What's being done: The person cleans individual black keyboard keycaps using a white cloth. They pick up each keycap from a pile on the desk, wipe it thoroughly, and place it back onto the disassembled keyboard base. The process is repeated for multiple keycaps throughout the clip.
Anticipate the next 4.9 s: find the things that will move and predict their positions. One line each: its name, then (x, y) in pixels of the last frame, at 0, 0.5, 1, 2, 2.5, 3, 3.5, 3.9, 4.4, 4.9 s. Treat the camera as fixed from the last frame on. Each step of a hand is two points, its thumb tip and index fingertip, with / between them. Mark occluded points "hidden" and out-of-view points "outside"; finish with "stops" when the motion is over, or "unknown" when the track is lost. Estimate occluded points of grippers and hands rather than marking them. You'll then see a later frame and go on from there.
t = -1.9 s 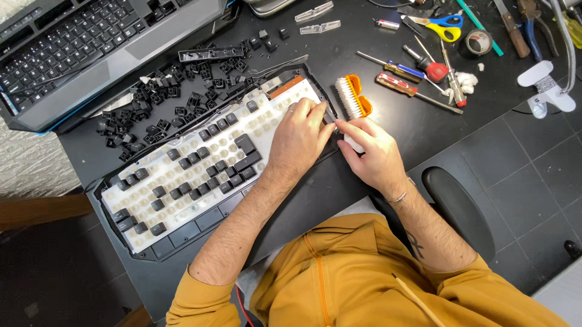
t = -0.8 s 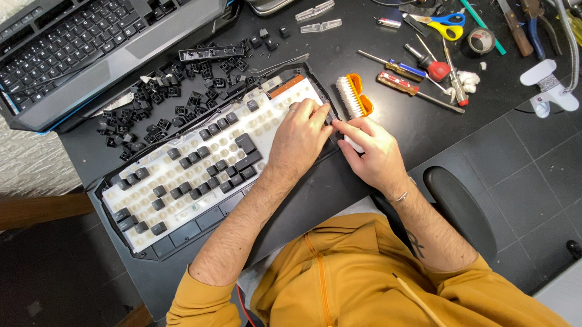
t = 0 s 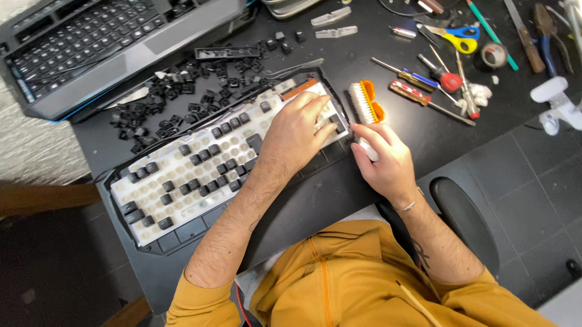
white cloth: (367, 149) (367, 148) (364, 149) (354, 140) (241, 139) (242, 154) (240, 150) (244, 153) (243, 157) (242, 160)
small black keycap: hidden hidden hidden hidden (198, 127) (223, 153) (228, 151) (225, 153) (232, 154) (224, 150)
left hand: (336, 127)/(328, 98) (230, 67)/(227, 52) (237, 69)/(242, 68) (231, 76)/(237, 66) (195, 131)/(187, 116) (218, 155)/(215, 146) (229, 158)/(223, 148) (225, 157)/(221, 148) (230, 160)/(225, 152) (223, 156)/(216, 150)
right hand: (355, 143)/(352, 125) (354, 145)/(356, 134) (352, 150)/(355, 140) (338, 147)/(342, 134) (227, 147)/(221, 136) (228, 157)/(223, 148) (228, 156)/(221, 145) (235, 160)/(234, 148) (233, 158)/(226, 158) (230, 161)/(221, 158)

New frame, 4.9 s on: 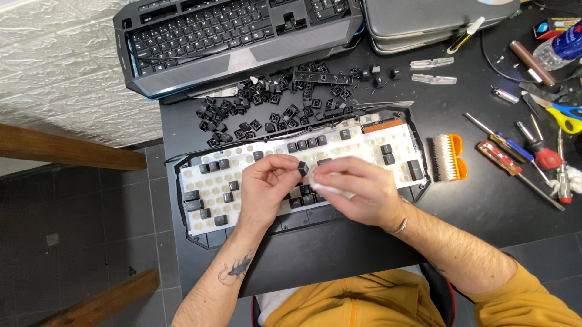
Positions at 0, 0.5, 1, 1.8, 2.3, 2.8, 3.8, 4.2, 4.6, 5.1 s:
white cloth: (329, 186) (332, 182) (335, 195) (331, 184) (324, 174) (319, 187) (324, 190) (323, 191) (321, 193) (308, 185)
small black keycap: (303, 168) (309, 172) (298, 169) (306, 175) (305, 186) (306, 189) (308, 177) (301, 168) stops
left hand: (300, 173)/(296, 166) (306, 178)/(304, 173) (298, 172)/(293, 170) (307, 178)/(301, 178) (305, 188)/(302, 183) (306, 191)/(303, 185) (310, 178)/(307, 175) (297, 173)/(296, 166) (304, 176)/(303, 170) (299, 174)/(298, 167)
right hand: (315, 183)/(311, 179) (318, 177)/(316, 175) (318, 192)/(318, 189) (318, 184)/(324, 187) (325, 176)/(321, 176) (322, 186)/(317, 185) (315, 185)/(312, 185) (314, 184)/(312, 184) (312, 188)/(309, 187) (310, 191)/(308, 189)

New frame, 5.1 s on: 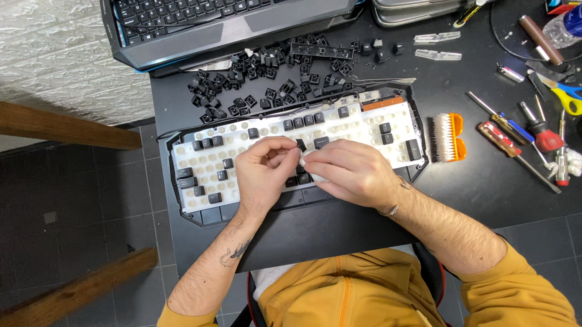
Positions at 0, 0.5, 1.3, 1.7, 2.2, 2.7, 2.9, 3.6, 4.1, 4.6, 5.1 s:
white cloth: (306, 163) (317, 170) (317, 154) (326, 165) (330, 160) (326, 155) (326, 157) (301, 193) (316, 223) (321, 210) (345, 175)
small black keycap: (301, 145) (305, 146) (309, 162) (305, 158) (309, 160) (304, 158) (301, 152) (281, 136) (299, 149) (352, 127) (352, 124)
left hand: (297, 152)/(296, 145) (300, 154)/(300, 147) (306, 162)/(295, 153) (302, 161)/(293, 142) (306, 164)/(297, 147) (301, 160)/(294, 147) (297, 155)/(298, 144) (282, 141)/(282, 127) (306, 154)/(303, 139) (351, 131)/(360, 120) (352, 127)/(363, 116)
right hand: (308, 169)/(306, 167) (311, 165)/(306, 165) (317, 152)/(310, 153) (320, 164)/(319, 162) (324, 154)/(319, 156) (321, 151)/(318, 151) (319, 152)/(312, 144) (301, 197)/(297, 198) (320, 237)/(317, 235) (328, 221)/(322, 219) (343, 170)/(338, 168)

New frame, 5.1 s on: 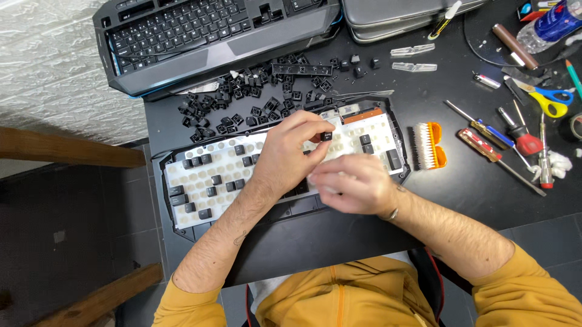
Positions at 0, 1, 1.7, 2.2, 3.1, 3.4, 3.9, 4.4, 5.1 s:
white cloth: (320, 185) (334, 149) (344, 147) (332, 167) (332, 172) (333, 173) (391, 114) (386, 108) (376, 113)
small black keycap: (326, 136) (324, 135) (320, 131) (317, 128) (303, 124) (307, 129) (300, 126) (334, 137) (339, 136)
left hand: (326, 139)/(334, 129) (324, 144)/(329, 126) (318, 138)/(323, 119) (315, 135)/(319, 122) (303, 131)/(309, 116) (306, 135)/(312, 122) (298, 130)/(305, 121) (332, 145)/(339, 132) (337, 144)/(342, 130)
right hand: (318, 181)/(313, 179) (331, 149)/(327, 154) (336, 137)/(332, 140) (324, 161)/(321, 161) (322, 167)/(317, 168) (324, 166)/(317, 166) (378, 103)/(376, 104) (372, 99)/(374, 97) (363, 105)/(363, 103)

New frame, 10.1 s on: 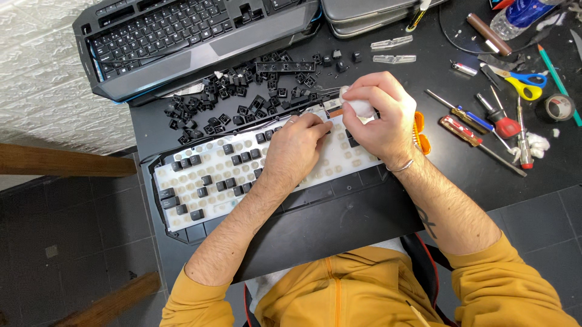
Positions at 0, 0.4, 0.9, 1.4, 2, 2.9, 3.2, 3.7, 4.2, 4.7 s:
left hand: (323, 133)/(329, 130) (320, 134)/(329, 129) (322, 135)/(326, 113) (324, 132)/(330, 128) (324, 132)/(329, 130) (309, 127)/(328, 123) (277, 106)/(300, 95) (246, 87)/(237, 108) (278, 97)/(277, 92) (271, 93)/(273, 97)

